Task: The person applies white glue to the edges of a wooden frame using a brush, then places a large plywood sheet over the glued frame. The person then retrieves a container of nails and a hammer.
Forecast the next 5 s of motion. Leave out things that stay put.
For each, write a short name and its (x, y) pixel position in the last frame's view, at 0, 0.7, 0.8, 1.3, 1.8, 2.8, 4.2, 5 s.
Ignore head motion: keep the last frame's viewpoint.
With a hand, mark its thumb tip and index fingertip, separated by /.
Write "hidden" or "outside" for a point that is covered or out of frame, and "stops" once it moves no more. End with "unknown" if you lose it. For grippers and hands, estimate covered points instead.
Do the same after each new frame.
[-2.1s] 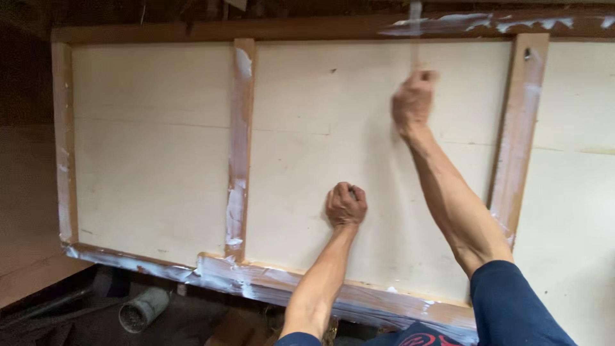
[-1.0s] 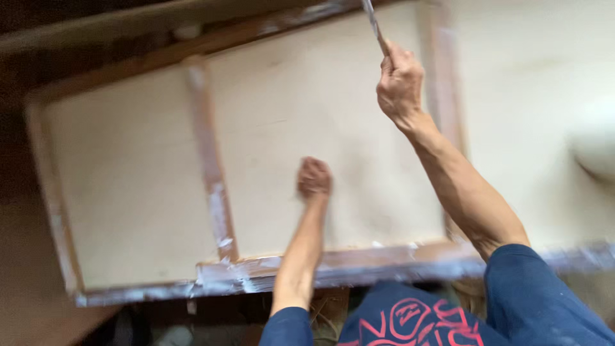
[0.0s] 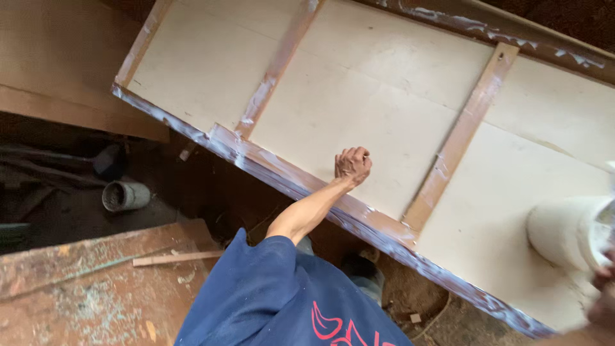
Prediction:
wooden-handled glue brush: hidden outside (317, 6) (360, 20) (399, 47) outside outside (516, 152)
left hand: (365, 157)/(366, 154) (286, 95)/(285, 91) (285, 95)/(283, 91) (284, 98)/(281, 95) (285, 101)/(281, 97) (313, 103)/(314, 100) (248, 73)/(244, 72) (301, 125)/(300, 131)

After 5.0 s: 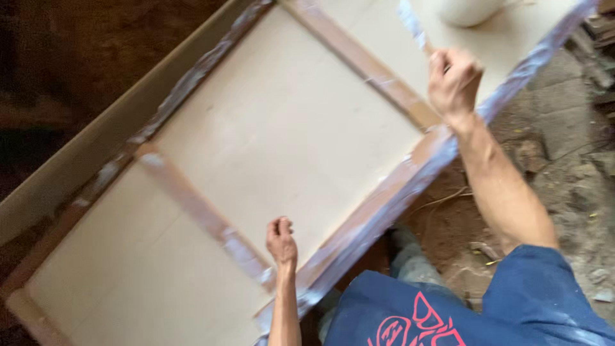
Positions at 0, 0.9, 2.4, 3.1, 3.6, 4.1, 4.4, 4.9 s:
wooden-handled glue brush: (422, 40) hidden (1, 265) (32, 253) (78, 202) outside outside (48, 243)
left hand: (281, 220)/(284, 222) (267, 196)/(270, 195) (150, 294)/(150, 300) (150, 305)/(150, 311) (156, 305)/(158, 311) (147, 308)/(147, 315) (140, 312)/(141, 322) (149, 311)/(149, 316)
right hand: (436, 55)/(431, 66) (398, 41)/(397, 45) (28, 255)/outside (59, 249)/(25, 255) (104, 215)/(82, 207) (23, 277)/outside (9, 289)/outside (70, 242)/(41, 244)

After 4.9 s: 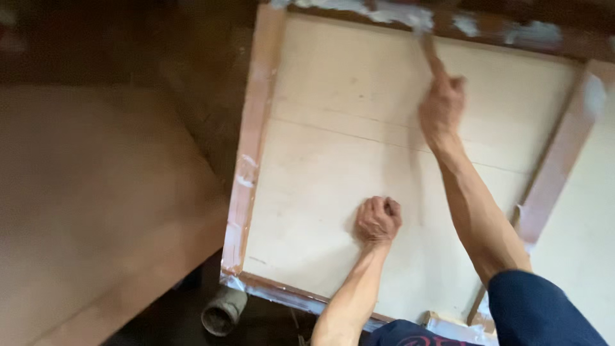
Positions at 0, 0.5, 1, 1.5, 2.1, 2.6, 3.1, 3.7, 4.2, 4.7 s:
wooden-handled glue brush: (430, 50) (441, 54) (594, 184) (543, 270) (582, 299) hidden hidden outside outside (573, 308)
left hand: (390, 200)/(386, 204) (390, 204)/(385, 209) (400, 185)/(389, 188) (473, 238)/(459, 234) (528, 277)/(515, 270) (530, 281)/(515, 278) (571, 318)/(560, 313) (570, 318)/(558, 312) (541, 318)/(530, 313) (482, 315)/(471, 310)
right hand: (440, 76)/(434, 47) (477, 104)/(484, 74) (570, 220)/(584, 205) (552, 310)/(569, 299) (599, 327)/(601, 314) unknown

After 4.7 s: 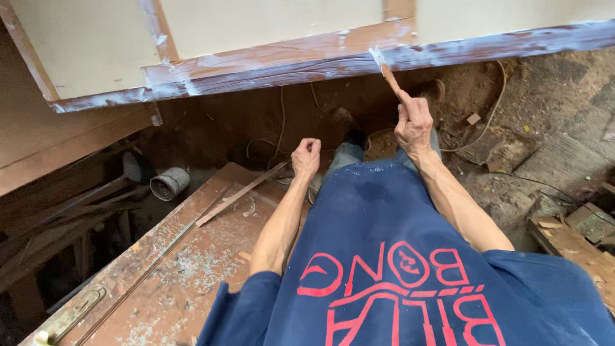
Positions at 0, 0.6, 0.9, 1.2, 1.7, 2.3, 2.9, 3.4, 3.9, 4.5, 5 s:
wooden-handled glue brush: (390, 79) (359, 51) (354, 58) (289, 72) (336, 69) outside outside outside (394, 70) (303, 143) (274, 166)
white plastic glue bucket: outside outside outside outside outside outside outside outside (412, 22) (318, 112) (346, 146)
left hand: (318, 140)/(315, 142) (289, 157)/(290, 159) (288, 157)/(289, 159) (287, 155)/(288, 157) (292, 157)/(293, 158) (302, 122)/(304, 124) outside/(424, 5) (377, 13)/(392, 6) (278, 145)/(291, 131) (283, 184)/(290, 177) (276, 170)/(283, 162)
right hand: (402, 106)/(401, 89) (378, 80)/(367, 60) (355, 83)/(351, 57) (310, 103)/(295, 80) (335, 96)/(328, 80) outside outside unknown

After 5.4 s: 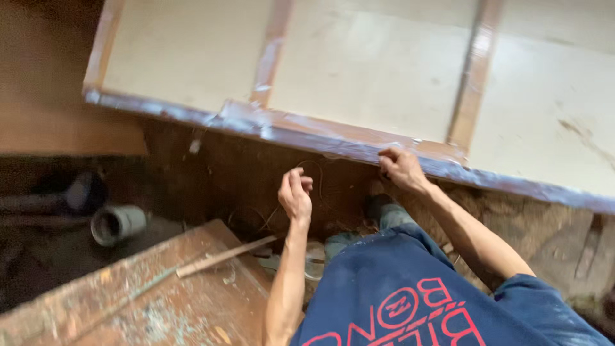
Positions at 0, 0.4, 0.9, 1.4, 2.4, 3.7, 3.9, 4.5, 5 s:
left hand: (293, 172)/(302, 171) (376, 62)/(377, 70) (436, 6)/(426, 31) outside/(429, 0) outside outside outside outside outside
right hand: (380, 162)/(379, 157) (450, 116)/(446, 114) (479, 49)/(474, 50) outside outside outside outside (523, 7)/(527, 11) (573, 38)/(572, 42)

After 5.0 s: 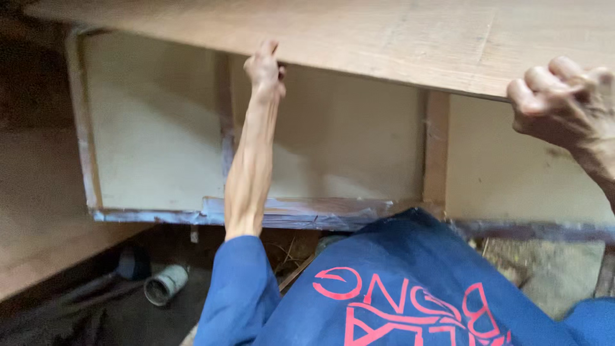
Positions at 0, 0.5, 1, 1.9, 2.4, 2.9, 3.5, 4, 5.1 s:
large brown plywood sheet: (394, 34) (276, 49) (323, 78) (312, 118) (346, 110) (388, 86) (314, 147) (334, 159) (284, 161)
left hand: (272, 39)/(274, 51) (329, 75)/(338, 83) (290, 100)/(298, 94) (259, 169)/(266, 170) (250, 178)/(254, 174) (269, 176)/(277, 183) (274, 168)/(274, 171) (272, 173)/(275, 179) (259, 171)/(263, 177)
right hand: (536, 93)/(535, 102) (480, 107)/(491, 98) (492, 98)/(491, 90) (476, 163)/(469, 165) (437, 196)/(439, 194) (440, 195)/(434, 198) (414, 184)/(411, 185) (412, 184)/(411, 183) (402, 184)/(398, 187)

